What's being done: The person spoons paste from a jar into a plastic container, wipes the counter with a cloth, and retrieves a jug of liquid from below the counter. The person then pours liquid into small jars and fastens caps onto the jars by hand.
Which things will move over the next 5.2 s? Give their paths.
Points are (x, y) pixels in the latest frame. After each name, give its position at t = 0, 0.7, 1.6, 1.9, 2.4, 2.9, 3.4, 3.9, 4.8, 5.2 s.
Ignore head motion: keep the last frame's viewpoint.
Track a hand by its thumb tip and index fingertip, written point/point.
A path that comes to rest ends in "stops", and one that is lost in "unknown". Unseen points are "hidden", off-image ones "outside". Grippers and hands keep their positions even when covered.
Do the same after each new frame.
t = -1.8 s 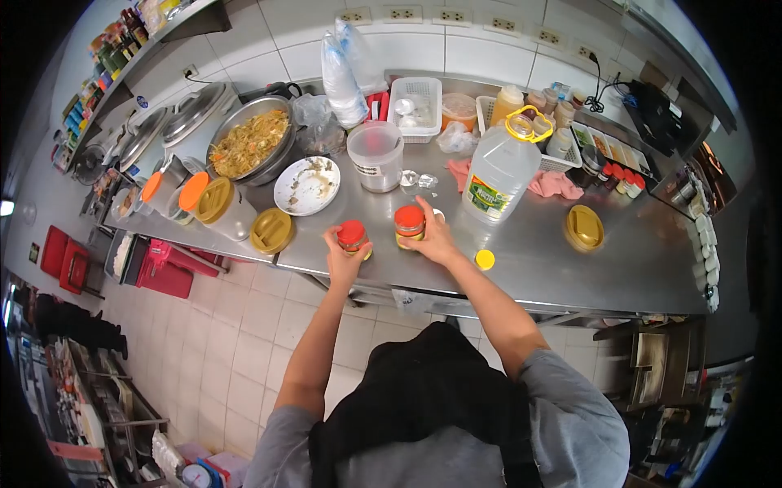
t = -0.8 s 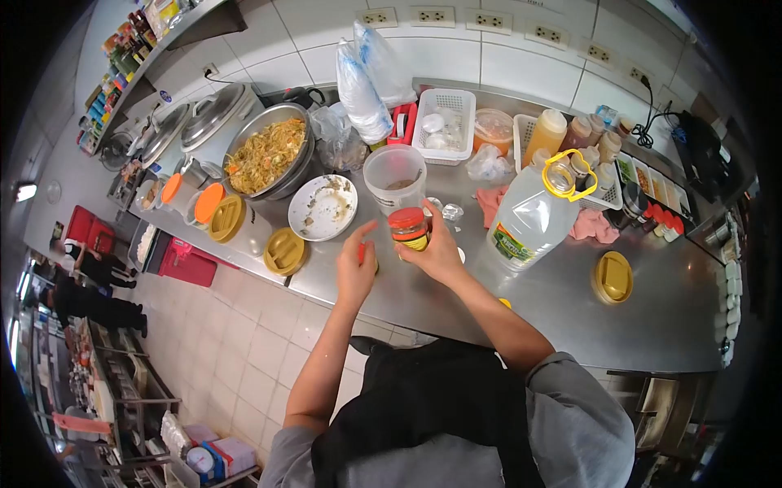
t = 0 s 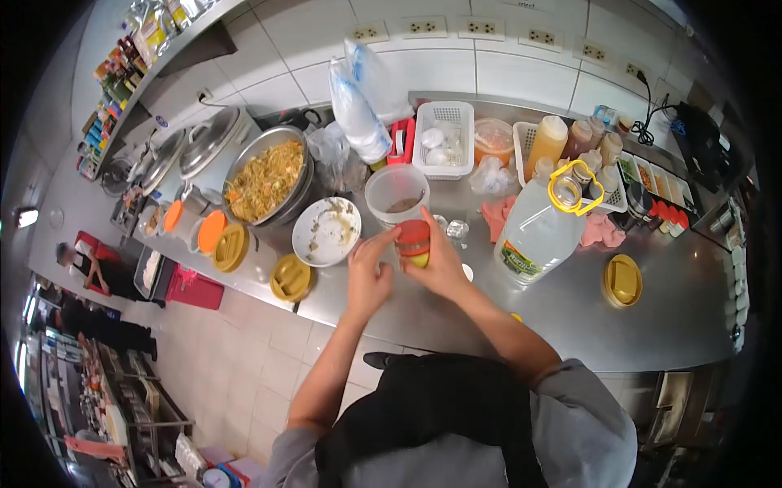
glass jar with yellow label: (414, 245) (421, 254) (395, 244) (391, 243) (426, 248) (428, 242) (399, 262) (411, 254) (404, 256) (419, 279)
red screw lid: (413, 233) (419, 231) (399, 224) (392, 222) (429, 227) (414, 234) (396, 242) (403, 232) (397, 252) (417, 274)
left hand: (382, 276)/(398, 243) (361, 267)/(368, 234) (413, 282)/(373, 250) (404, 274)/(374, 251) (375, 273)/(367, 270) (377, 294)/(362, 277) (362, 261)/(359, 255) (353, 266)/(356, 262) (408, 270)/(397, 235) (423, 293)/(420, 263)
right hand: (405, 264)/(428, 210) (429, 237)/(414, 236) (384, 250)/(403, 214) (383, 253)/(400, 205) (437, 223)/(422, 227) (433, 224)/(421, 229) (388, 269)/(394, 227) (418, 230)/(396, 236) (393, 281)/(408, 209) (411, 298)/(420, 234)

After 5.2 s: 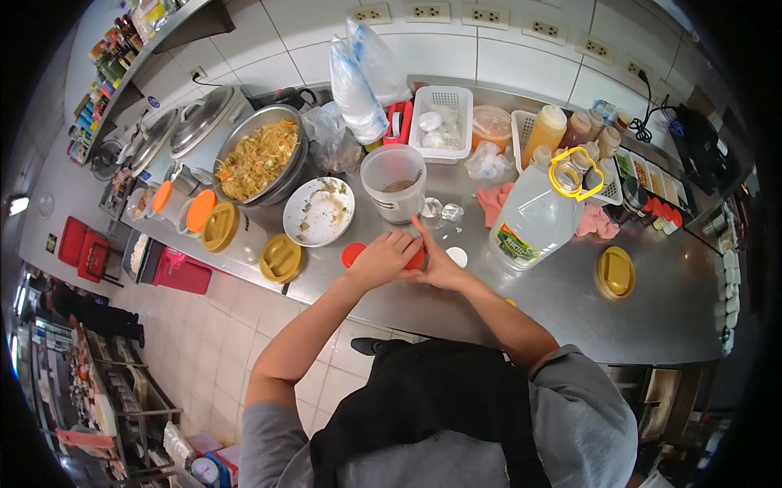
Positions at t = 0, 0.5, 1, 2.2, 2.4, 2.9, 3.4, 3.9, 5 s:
glass jar with yellow label: (414, 260) (421, 263) (416, 262) (418, 264) (418, 266) (416, 262) (433, 188) (423, 159) (402, 141)
red screw lid: (413, 255) (422, 257) (414, 254) (416, 256) (416, 258) (404, 232) (360, 286) (353, 302) (346, 302)
left hand: (418, 275)/(416, 244) (427, 267)/(421, 242) (418, 265)/(395, 256) (418, 271)/(419, 235) (416, 271)/(420, 244) (418, 232)/(396, 231) (369, 291)/(347, 280) (363, 308)/(340, 296) (360, 312)/(336, 294)
right hand: (405, 280)/(416, 214) (408, 280)/(423, 223) (403, 278)/(424, 228) (403, 279)/(416, 232) (403, 278)/(413, 237) (402, 275)/(416, 240) (420, 212)/(436, 172) (432, 179)/(428, 140) (407, 164)/(403, 124)

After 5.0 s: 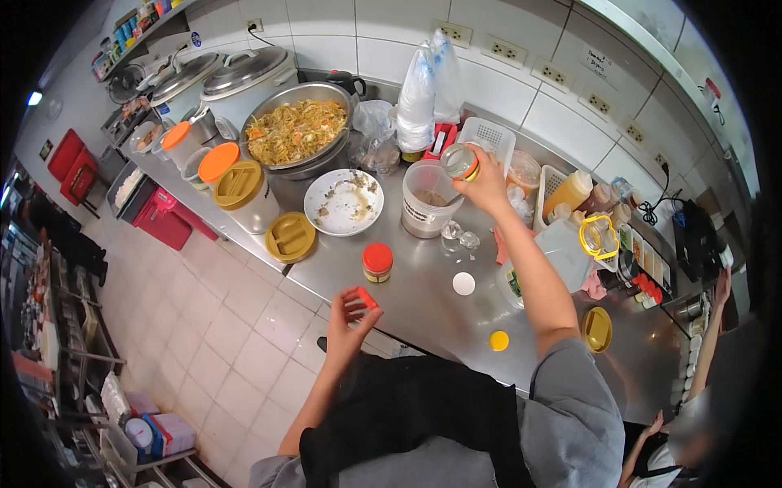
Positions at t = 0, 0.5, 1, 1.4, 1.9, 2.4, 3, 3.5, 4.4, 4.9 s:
glass jar with yellow label: (461, 162) (431, 220) (422, 235) (429, 236) (431, 250) (425, 251) (413, 257) (396, 239) (390, 236) (390, 236)
red screw lid: (367, 299) (414, 212) (405, 228) (419, 227) (423, 244) (425, 242) (414, 249) (395, 232) stops
translucent plastic container: (431, 198) (431, 198) (431, 198) (431, 198) (431, 198) (431, 198) (431, 198) (429, 193) (415, 191) (415, 191)
crumpled foil seals and wrappers: (461, 237) (461, 237) (461, 237) (461, 237) (461, 237) (461, 237) (461, 237) (461, 237) (441, 223) (442, 228)
left hand: (381, 312)/(356, 289) (428, 228)/(412, 191) (411, 244)/(412, 219) (406, 227)/(404, 203) (432, 256)/(415, 236) (429, 258)/(435, 223) (415, 265)/(420, 236) (400, 244)/(400, 216) (385, 276)/(381, 261) (383, 279)/(380, 263)
right hand: (458, 185)/(466, 148) (424, 242)/(434, 196) (417, 261)/(426, 212) (418, 258)/(431, 218) (420, 271)/(436, 234) (418, 270)/(430, 235) (404, 275)/(415, 239) (449, 225)/(453, 202) (430, 232)/(452, 218) (440, 225)/(443, 225)

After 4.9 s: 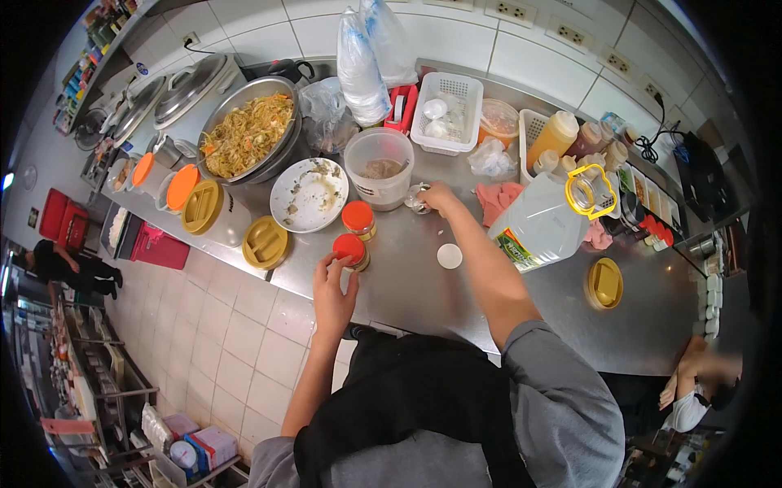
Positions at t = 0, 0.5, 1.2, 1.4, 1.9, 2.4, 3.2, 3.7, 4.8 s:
crumpled foil seals and wrappers: (418, 199) (444, 224) (431, 236) (463, 260) (475, 275) (474, 272) (469, 264) (464, 269) (460, 262)
left hand: (353, 274)/(347, 258) (397, 268)/(403, 254) (392, 270)/(395, 259) (428, 239)/(433, 229) (450, 224)/(454, 215) (469, 193)/(470, 184) (424, 219)/(426, 215) (415, 246)/(417, 239) (440, 267)/(439, 265)
right hand: (415, 196)/(420, 194) (446, 224)/(455, 221) (428, 236)/(436, 228) (461, 261)/(458, 257) (472, 279)/(469, 275) (470, 275)/(464, 272) (464, 269)/(460, 266) (459, 271)/(454, 265) (457, 264)/(468, 246)

